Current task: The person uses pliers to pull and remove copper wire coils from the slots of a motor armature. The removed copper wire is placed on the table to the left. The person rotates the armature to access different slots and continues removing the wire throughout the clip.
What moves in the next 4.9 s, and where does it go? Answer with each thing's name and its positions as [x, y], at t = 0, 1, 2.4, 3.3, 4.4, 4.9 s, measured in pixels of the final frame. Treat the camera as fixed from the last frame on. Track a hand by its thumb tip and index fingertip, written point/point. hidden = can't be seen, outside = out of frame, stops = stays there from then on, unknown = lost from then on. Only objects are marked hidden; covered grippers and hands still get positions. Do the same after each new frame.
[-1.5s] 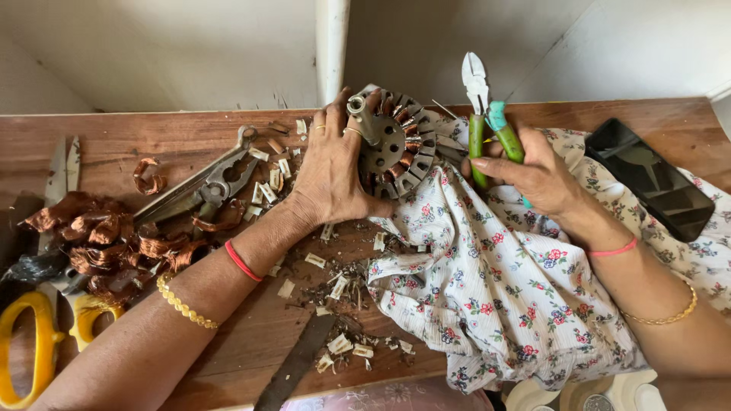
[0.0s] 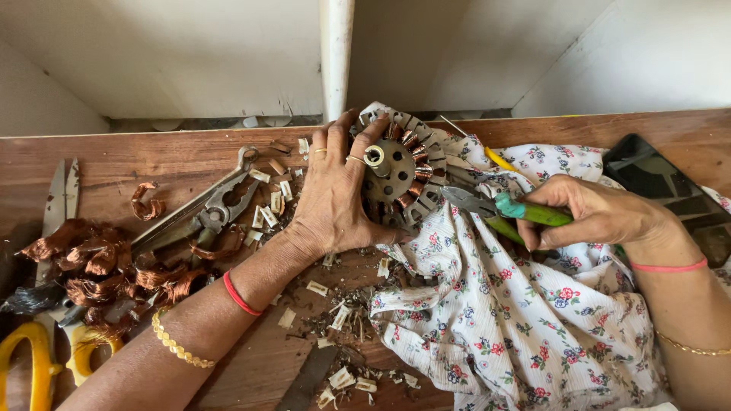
green-handled cutting pliers: [503, 209] [496, 209] [483, 214] [487, 202] stops
right hand: [541, 251]/[533, 248] [533, 253]/[525, 247] [535, 263]/[523, 250] [545, 244]/[533, 233] stops

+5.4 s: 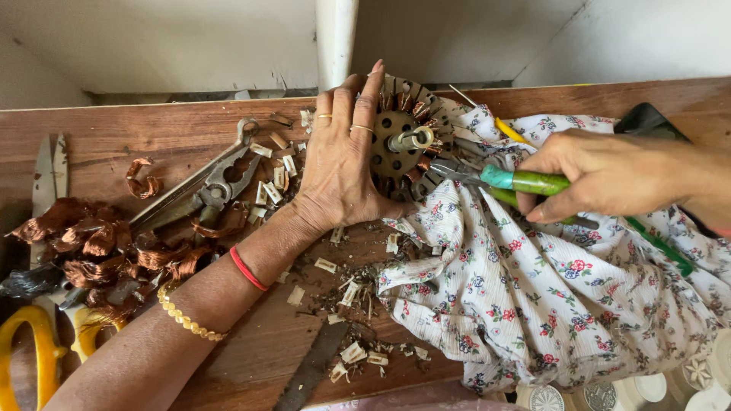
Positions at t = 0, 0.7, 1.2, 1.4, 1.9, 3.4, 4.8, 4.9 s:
right hand: [533, 226]/[539, 218] [545, 239]/[522, 223] [552, 237]/[532, 217] [543, 235]/[528, 213] [543, 211]/[557, 199] [510, 243]/[527, 219] [530, 238]/[530, 227] [523, 237]/[526, 224]

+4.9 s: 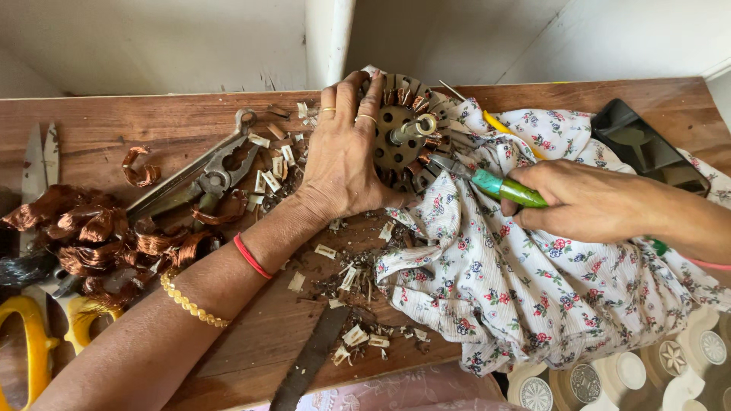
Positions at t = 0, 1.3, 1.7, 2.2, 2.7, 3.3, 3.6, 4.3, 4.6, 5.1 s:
right hand: [513, 224]/[515, 213] [516, 203]/[522, 208] [515, 220]/[503, 180] [494, 213]/[520, 201] [495, 224]/[520, 197] [506, 216]/[517, 199] [523, 222]/[517, 194] [523, 229]/[520, 214] [512, 218]/[530, 195] [491, 234]/[519, 203]

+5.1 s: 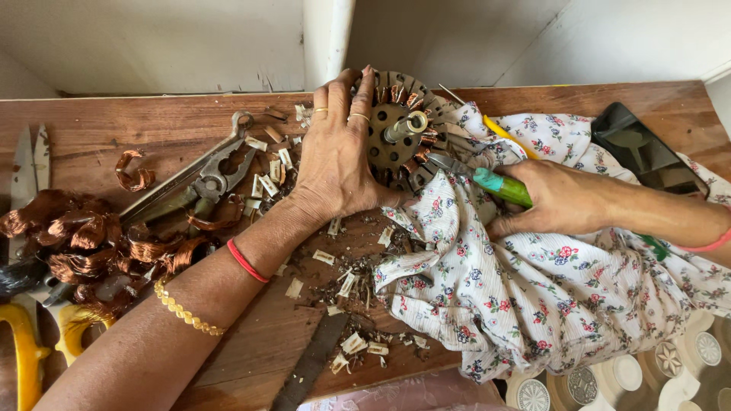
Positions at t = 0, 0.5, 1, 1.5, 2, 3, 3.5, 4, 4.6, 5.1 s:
green-handled cutting pliers: [487, 180] [518, 169] [502, 190] [491, 190] [487, 184] [487, 179] [486, 181] [488, 175] [485, 184] [484, 183]
left hand: [406, 200]/[359, 63] [402, 205]/[356, 62] [406, 206]/[364, 65] [405, 204]/[364, 61] [407, 204]/[366, 62] [405, 202]/[368, 63] [410, 202]/[368, 61] [403, 205]/[373, 58] [404, 206]/[362, 58] [404, 204]/[366, 58]
right hand: [488, 237]/[516, 206] [504, 226]/[517, 213] [529, 229]/[525, 196] [532, 238]/[522, 223] [525, 229]/[515, 213] [501, 228]/[497, 174] [487, 235]/[507, 203] [502, 220]/[514, 207] [519, 224]/[514, 205] [490, 219]/[509, 189]

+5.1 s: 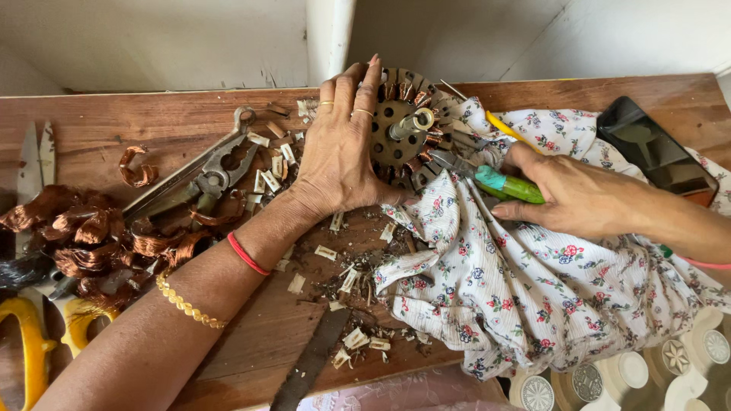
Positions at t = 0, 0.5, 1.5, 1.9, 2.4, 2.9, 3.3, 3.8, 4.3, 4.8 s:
right hand: [494, 215]/[513, 185] [493, 235]/[518, 206] [527, 220]/[519, 187] [529, 228]/[522, 219] [523, 219]/[520, 210] [512, 216]/[517, 176] [499, 230]/[516, 195] [496, 233]/[516, 202] [507, 215]/[523, 202] [522, 226]/[509, 212]

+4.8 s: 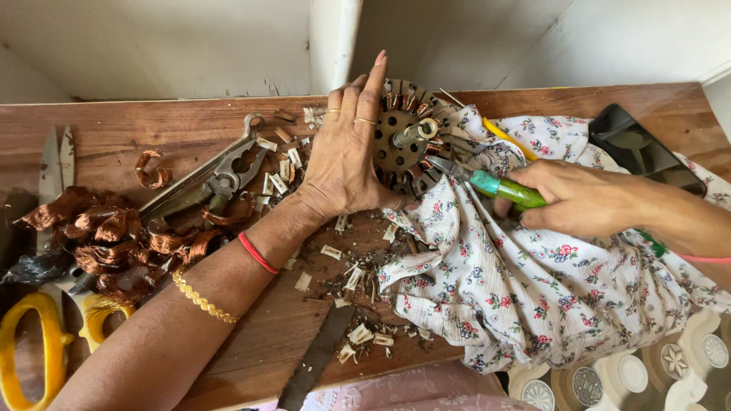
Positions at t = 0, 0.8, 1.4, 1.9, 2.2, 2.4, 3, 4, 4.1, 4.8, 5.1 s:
green-handled cutting pliers: [483, 183] [479, 175] [486, 178] [486, 166] [478, 182] [478, 182] [481, 186] [481, 179] [481, 177] [478, 183] [481, 183]
left hand: [412, 200]/[375, 53] [413, 196]/[382, 55] [414, 190]/[381, 49] [410, 197]/[396, 52] [407, 201]/[385, 52] [407, 199]/[384, 52] [409, 201]/[387, 55] [411, 196]/[381, 55] stops
right hand: [518, 226]/[505, 213] [494, 205]/[512, 177] [491, 230]/[520, 202] [520, 212]/[509, 203] [516, 218]/[500, 181] [520, 221]/[513, 203] [502, 221]/[517, 204] [495, 244]/[505, 204] [506, 236]/[513, 205] [519, 220]/[510, 200] [516, 222]/[509, 211]

